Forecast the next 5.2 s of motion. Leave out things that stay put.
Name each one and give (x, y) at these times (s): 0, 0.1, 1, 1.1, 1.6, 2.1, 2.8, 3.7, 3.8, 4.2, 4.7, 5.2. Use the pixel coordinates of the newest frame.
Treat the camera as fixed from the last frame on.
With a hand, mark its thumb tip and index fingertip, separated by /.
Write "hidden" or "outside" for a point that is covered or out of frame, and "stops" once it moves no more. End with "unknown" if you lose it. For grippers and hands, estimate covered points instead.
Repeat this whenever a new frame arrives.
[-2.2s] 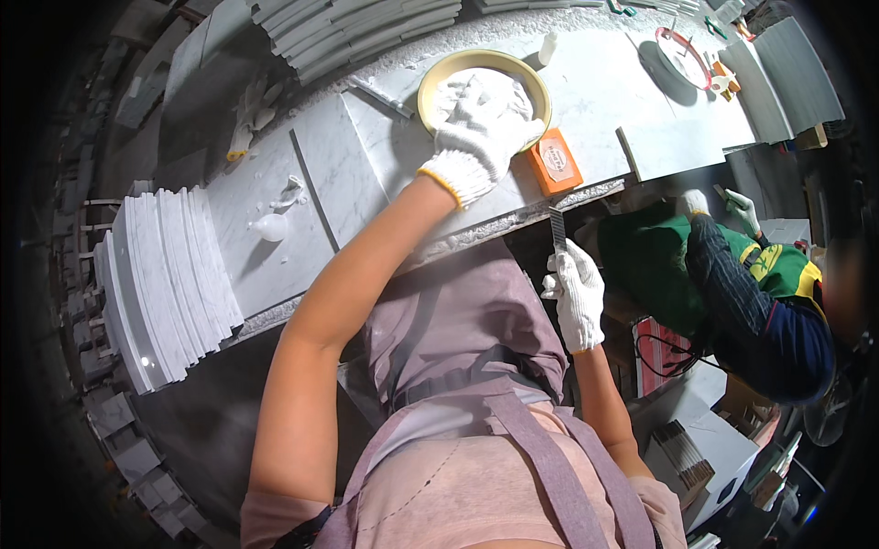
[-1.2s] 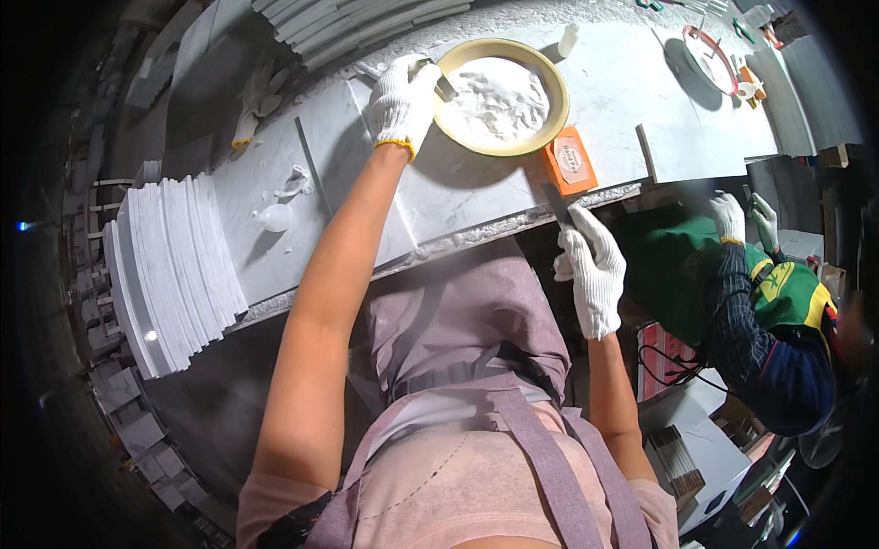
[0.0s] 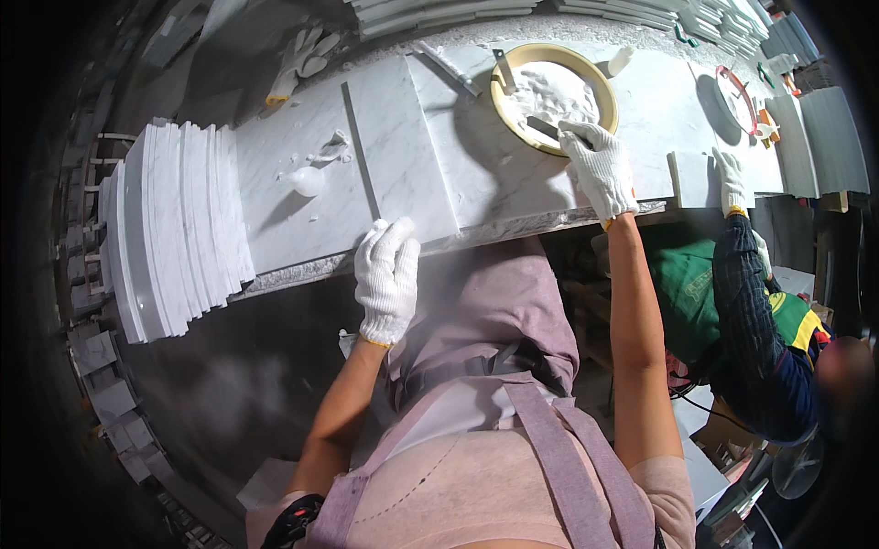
flat metal scraper blade: (544, 128) (547, 127) (462, 184) (460, 185) (492, 234) (478, 252) (444, 234) (497, 232) (494, 217) (451, 186) (456, 179) (429, 176)
small translucent squeeze bottle: (306, 181) (306, 181) (306, 181) (306, 181) (306, 181) (305, 182) (323, 200) (339, 182) (341, 181) (344, 184) (357, 180) (361, 181)
left hand: (412, 245)/(406, 226) (407, 247)/(399, 227) (419, 258)/(417, 236) (419, 258)/(417, 236) (368, 240)/(354, 229) (325, 180)/(295, 181) (332, 197)/(315, 189) (355, 177)/(326, 176) (355, 176)/(327, 175) (359, 179)/(333, 177) (375, 179)/(342, 175) (381, 181)/(347, 176)
right hand: (563, 136)/(561, 131) (567, 139)/(567, 133) (485, 202)/(486, 182) (485, 205)/(485, 186) (500, 261)/(493, 249) (483, 273)/(480, 272) (467, 261)/(453, 259) (514, 256)/(501, 251) (512, 244)/(499, 236) (473, 213)/(463, 189) (492, 198)/(481, 182) (454, 184)/(457, 182)

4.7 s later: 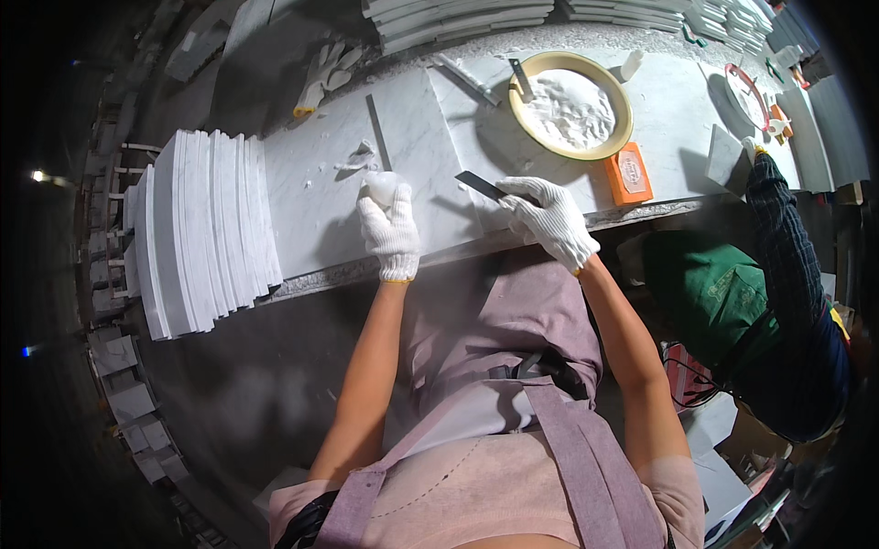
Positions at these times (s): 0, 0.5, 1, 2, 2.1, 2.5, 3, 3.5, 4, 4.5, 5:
flat metal scraper blade: (479, 185) (453, 182) (446, 173) (511, 263) (510, 261) (511, 261) (511, 261) (512, 261) (511, 261) (513, 263) (542, 276)
small translucent squeeze bottle: (383, 187) (387, 188) (386, 188) (415, 192) (417, 191) (421, 190) (424, 188) (425, 188) (425, 189) (397, 193) (310, 213)
left hand: (401, 186)/(368, 183) (407, 188)/(374, 185) (406, 186)/(375, 183) (402, 205)/(411, 175) (401, 202)/(411, 174) (404, 195)/(411, 175) (406, 192)/(414, 174) (406, 192)/(415, 174) (408, 190)/(419, 174) (401, 195)/(381, 175) (321, 208)/(297, 210)
right hand: (515, 203)/(503, 187) (477, 190)/(480, 189) (469, 178)/(477, 178) (529, 280)/(515, 275) (529, 280)/(515, 276) (529, 279)/(516, 277) (528, 277)/(517, 276) (528, 277)/(517, 276) (528, 278)/(518, 278) (526, 279)/(514, 278) (546, 294)/(544, 297)

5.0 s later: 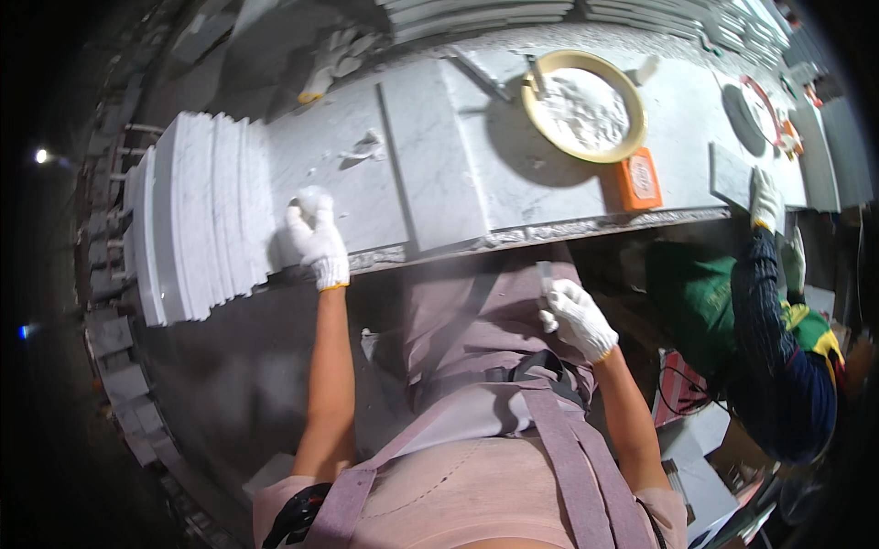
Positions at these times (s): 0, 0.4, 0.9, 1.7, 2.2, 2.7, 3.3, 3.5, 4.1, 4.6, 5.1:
flat metal scraper blade: (545, 277) (604, 252) (687, 218) (626, 253) (552, 276) (543, 267) (535, 261) (527, 266) (571, 236) (558, 197) (526, 173)
left hand: (323, 196)/(299, 197) (330, 202)/(306, 205) (328, 230)/(293, 227) (380, 236)/(354, 220) (438, 225)/(431, 203) (461, 202)/(461, 169) (443, 196)/(451, 168) (449, 205)/(464, 177) (461, 196)/(466, 163) (462, 201)/(463, 159) (458, 192)/(450, 144)
right hand: (549, 296)/(546, 298) (604, 281)/(598, 276) (683, 243)/(686, 233) (623, 270)/(621, 260) (558, 302)/(549, 296) (550, 293)/(543, 289) (539, 290)/(532, 289) (538, 293)/(529, 292) (575, 262)/(568, 255) (572, 225)/(568, 218) (545, 203)/(543, 179)

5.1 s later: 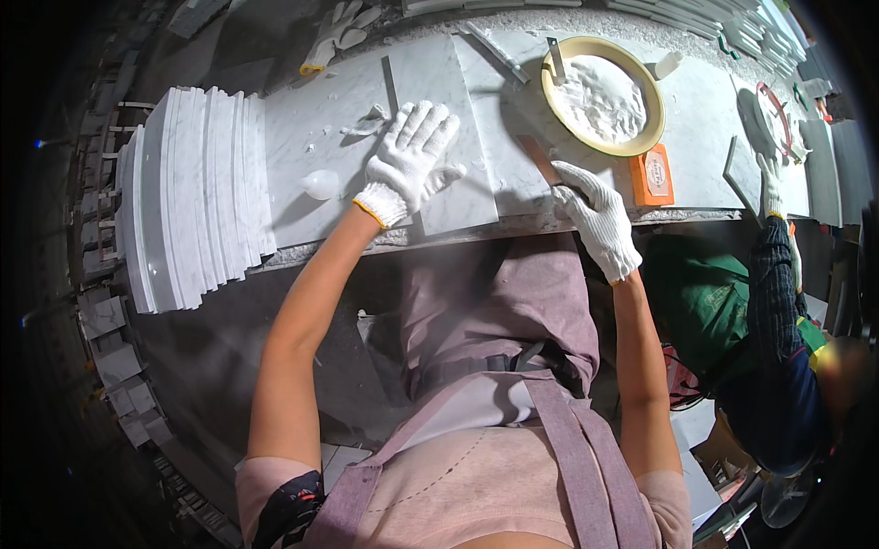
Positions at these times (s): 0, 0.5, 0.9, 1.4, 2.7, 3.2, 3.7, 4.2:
flat metal scraper blade: (538, 159) (478, 141) (466, 146) (463, 144) (557, 243) (561, 262) (564, 279) (555, 261)
left hand: (466, 175)/(460, 124) (462, 230)/(456, 204) (457, 227)/(447, 200) (462, 231)/(447, 202) (445, 236)/(440, 218) (499, 288)/(499, 281) (497, 287)/(496, 273) (490, 196)/(493, 162)
right hand: (557, 192)/(556, 167) (514, 164)/(501, 140) (504, 160)/(487, 140) (501, 161)/(483, 143) (566, 277)/(559, 249) (506, 299)/(509, 294) (567, 298)/(570, 290) (548, 294)/(547, 286)

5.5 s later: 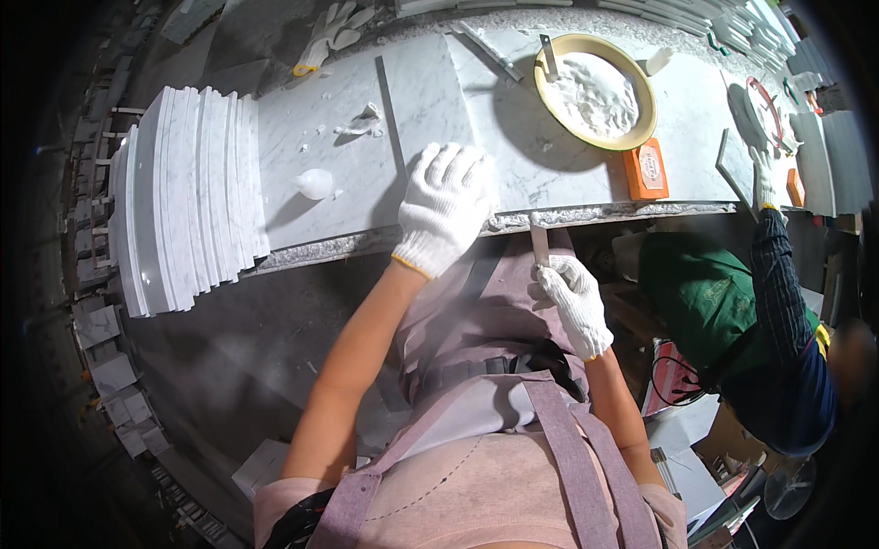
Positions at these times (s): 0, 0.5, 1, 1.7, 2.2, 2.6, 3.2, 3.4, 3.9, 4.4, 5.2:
flat metal scraper blade: (540, 246) (600, 134) (584, 124) (535, 169) (497, 170) (501, 165) (480, 153) (493, 144) (560, 221) (539, 248) (528, 248)
left hand: (484, 200)/(483, 167) (472, 224)/(469, 201) (466, 228)/(457, 199) (465, 225)/(460, 198) (467, 225)/(461, 199) (466, 224)/(459, 200) (464, 225)/(460, 200) (463, 225)/(458, 200) (396, 135)/(381, 115) (370, 208)/(334, 201) (323, 180)/(305, 178)
right hand: (542, 271)/(538, 266) (620, 165)/(620, 147) (605, 134)/(605, 129) (565, 181)/(559, 173) (528, 188)/(527, 166) (530, 183)/(529, 167) (509, 165)/(512, 159) (523, 159)/(521, 152) (566, 250)/(555, 236) (544, 269)/(539, 269) (527, 289)/(528, 282)

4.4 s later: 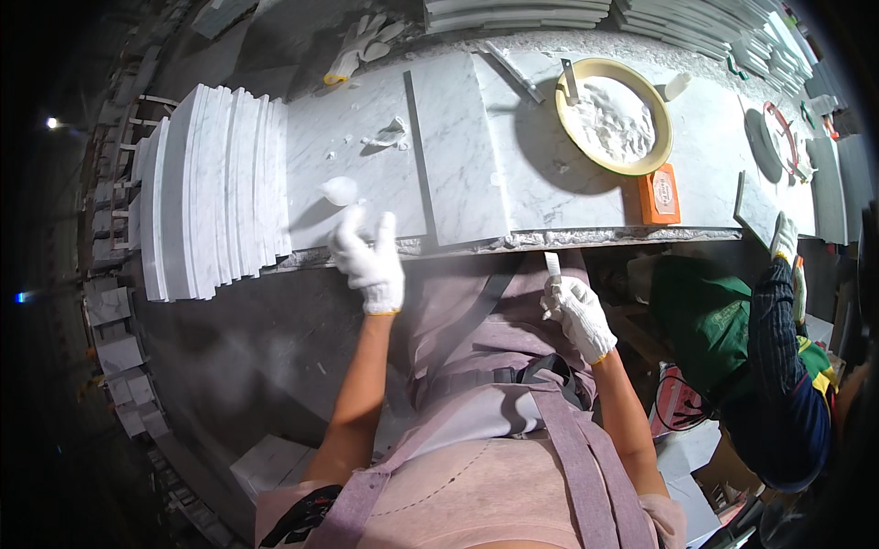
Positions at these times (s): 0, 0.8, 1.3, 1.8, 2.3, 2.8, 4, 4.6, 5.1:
small translucent squeeze bottle: (339, 191) (339, 193) (419, 170) (445, 177) (460, 180) (459, 179) (461, 179) (383, 170) (336, 178)
left hand: (391, 218)/(357, 208) (348, 187)/(330, 183) (428, 181)/(415, 156) (442, 186)/(446, 157) (443, 183)/(452, 160) (439, 181)/(453, 162) (443, 183)/(456, 163) (399, 177)/(376, 161) (351, 182)/(325, 179)
right hand: (555, 288)/(551, 287) (537, 306)/(538, 299) (548, 286)/(539, 289) (551, 282)/(546, 287) (550, 283)/(544, 283) (551, 282)/(546, 287) (551, 282)/(546, 287) (553, 285)/(547, 284) (563, 283)/(557, 281)

